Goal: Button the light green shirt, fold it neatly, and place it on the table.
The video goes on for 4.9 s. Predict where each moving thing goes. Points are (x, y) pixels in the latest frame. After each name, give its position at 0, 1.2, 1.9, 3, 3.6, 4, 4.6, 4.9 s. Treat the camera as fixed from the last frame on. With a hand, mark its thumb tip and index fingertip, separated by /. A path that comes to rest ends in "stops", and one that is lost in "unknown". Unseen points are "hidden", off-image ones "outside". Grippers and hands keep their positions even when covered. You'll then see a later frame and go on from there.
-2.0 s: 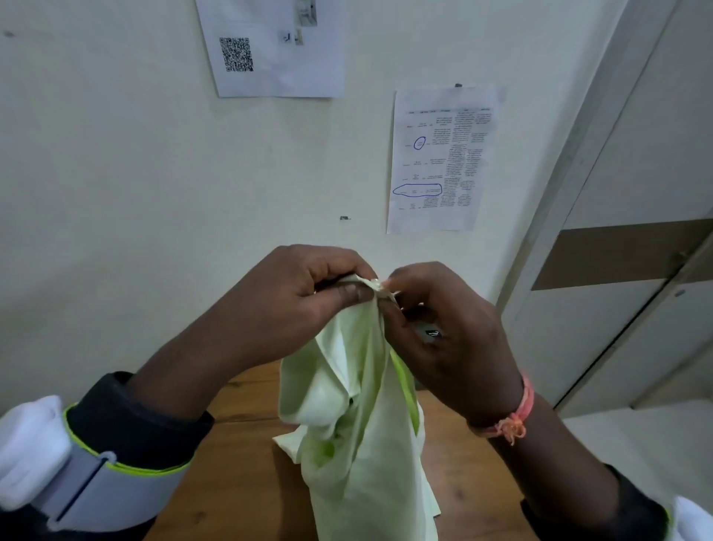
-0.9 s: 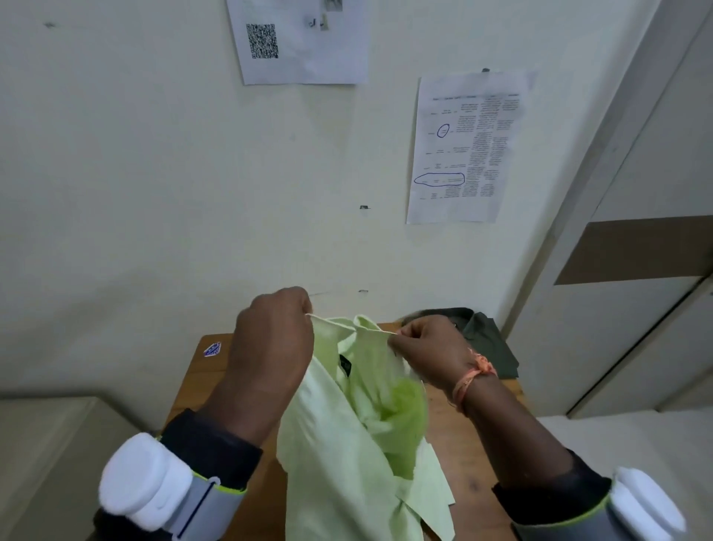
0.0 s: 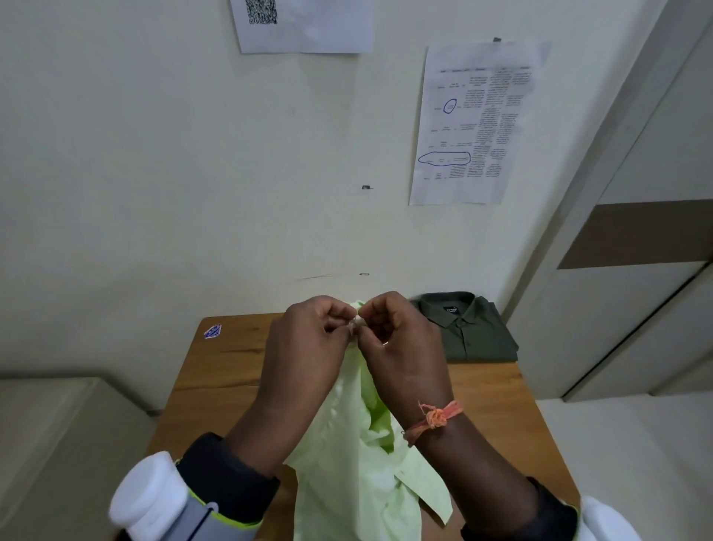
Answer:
left hand: (352, 323)/(353, 310) (360, 328)/(353, 318) (368, 323)/(346, 314) (377, 352)/(371, 347) (369, 346)/(357, 350) (334, 386)/(329, 378) (365, 371)/(363, 361) (376, 356)/(372, 346)
right hand: (359, 324)/(361, 318) (376, 327)/(380, 325) (373, 331)/(375, 323) (370, 329)/(377, 326) (382, 338)/(390, 329) (407, 381)/(412, 388) (395, 372)/(384, 357) (393, 350)/(402, 343)

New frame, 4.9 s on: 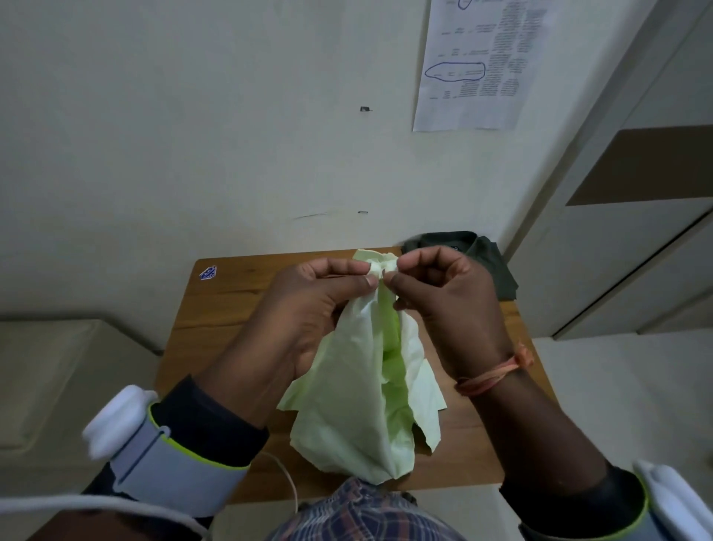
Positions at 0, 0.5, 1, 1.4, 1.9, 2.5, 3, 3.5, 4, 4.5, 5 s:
light green button-up shirt: (359, 379) (355, 381) (356, 379) (357, 374) (360, 379) (371, 372) (369, 281) (373, 353) (359, 361) (359, 359) (373, 362)
left hand: (376, 283)/(371, 274) (377, 277)/(356, 274) (380, 274)/(359, 263) (367, 262)/(356, 252) (334, 299)/(328, 285) (309, 316)/(306, 329) (256, 144)/(220, 182) (314, 386)/(323, 378) (337, 418)/(340, 405) (338, 411)/(337, 406) (365, 423)/(347, 413)
right hand: (393, 278)/(403, 270) (390, 283)/(392, 275) (382, 283)/(388, 269) (382, 271)/(393, 261) (401, 276)/(408, 275) (436, 253)/(438, 258) (436, 163)/(455, 148) (395, 401)/(408, 412) (349, 407)/(353, 398) (344, 410)/(339, 407) (377, 422)/(377, 418)

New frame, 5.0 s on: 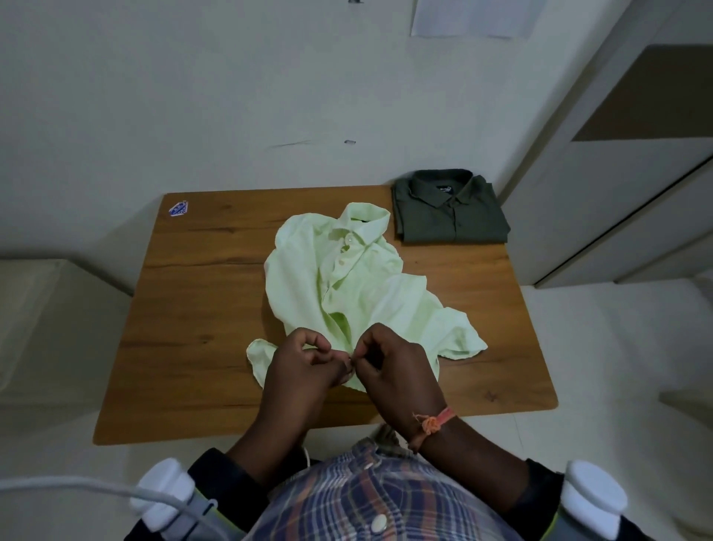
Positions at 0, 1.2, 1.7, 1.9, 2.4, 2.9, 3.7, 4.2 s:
light green button-up shirt: (356, 299) (357, 280) (353, 273) (349, 294) (352, 308) (356, 294) (340, 295) (342, 305)
left hand: (347, 360)/(328, 350) (333, 324)/(318, 308) (345, 306)/(326, 290) (338, 309)/(328, 308) (339, 299)/(319, 293) (334, 261)/(340, 252) (337, 269)/(314, 258) (345, 259)/(318, 252)
right hand: (360, 359)/(359, 355) (347, 329)/(364, 318) (348, 292)/(346, 298) (356, 265)/(354, 269) (357, 285)/(377, 306) (373, 249)/(383, 234) (350, 270)/(347, 262) (349, 272)/(357, 261)

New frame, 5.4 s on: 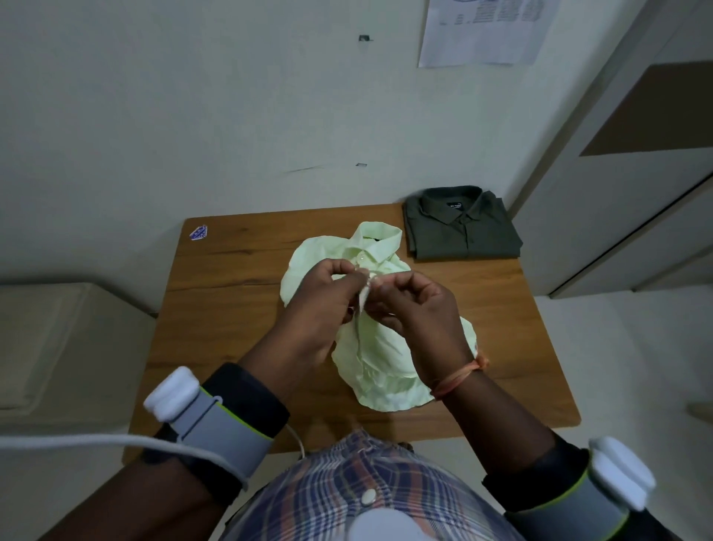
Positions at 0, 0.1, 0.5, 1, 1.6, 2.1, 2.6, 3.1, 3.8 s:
light green button-up shirt: (368, 329) (364, 340) (380, 324) (369, 321) (365, 327) (370, 330) (385, 286) (399, 188) (341, 135)
left hand: (369, 270)/(364, 271) (366, 267)/(363, 268) (382, 305)/(374, 297) (364, 295)/(368, 293) (338, 361)/(349, 366) (334, 258)/(338, 241) (386, 227)/(375, 228) (320, 1)/outside (199, 10)/outside
right hand: (375, 287)/(377, 287) (356, 307)/(374, 282) (392, 273)/(400, 253) (387, 297)/(396, 265) (380, 329)/(402, 354) (374, 274)/(382, 264) (405, 194)/(409, 202) (499, 190)/(487, 152) outside

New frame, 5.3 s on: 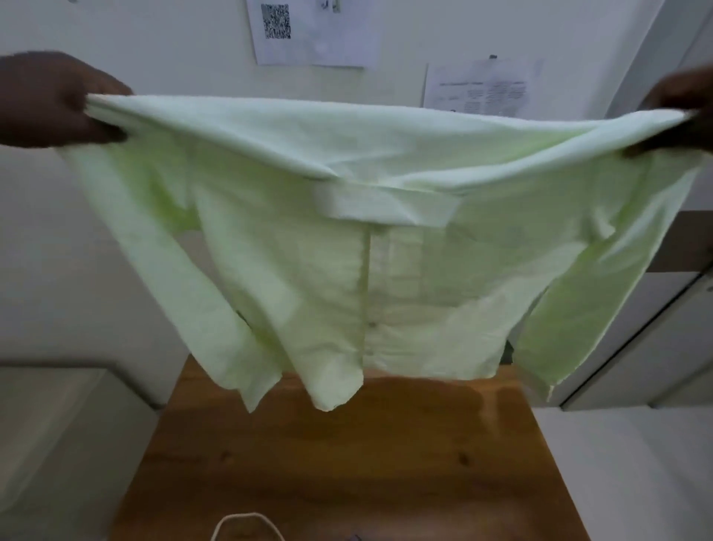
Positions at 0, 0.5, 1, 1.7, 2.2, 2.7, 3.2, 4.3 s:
light green button-up shirt: hidden hidden hidden (345, 392) (353, 390) (355, 402) (360, 407) (357, 380)

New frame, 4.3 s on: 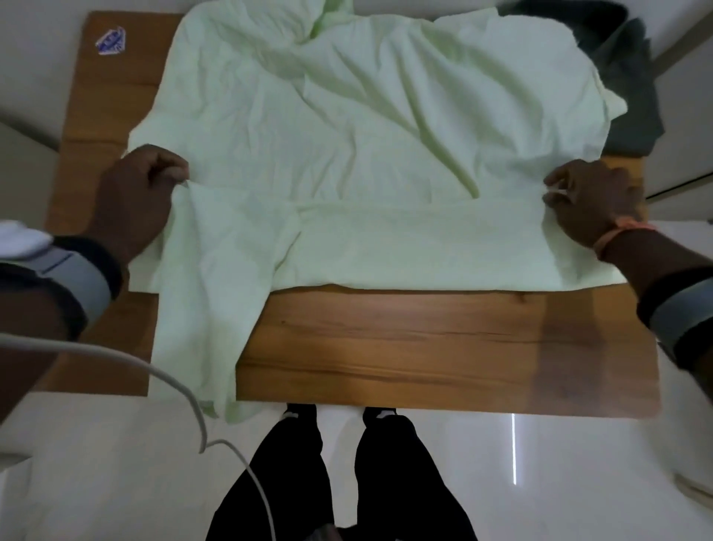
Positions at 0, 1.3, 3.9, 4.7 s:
light green button-up shirt: (373, 167) (329, 163) hidden (336, 230)
left hand: (175, 170)/(183, 173) (199, 222)/(207, 203) unknown
right hand: (556, 197)/(553, 185) (624, 234)/(584, 199) unknown

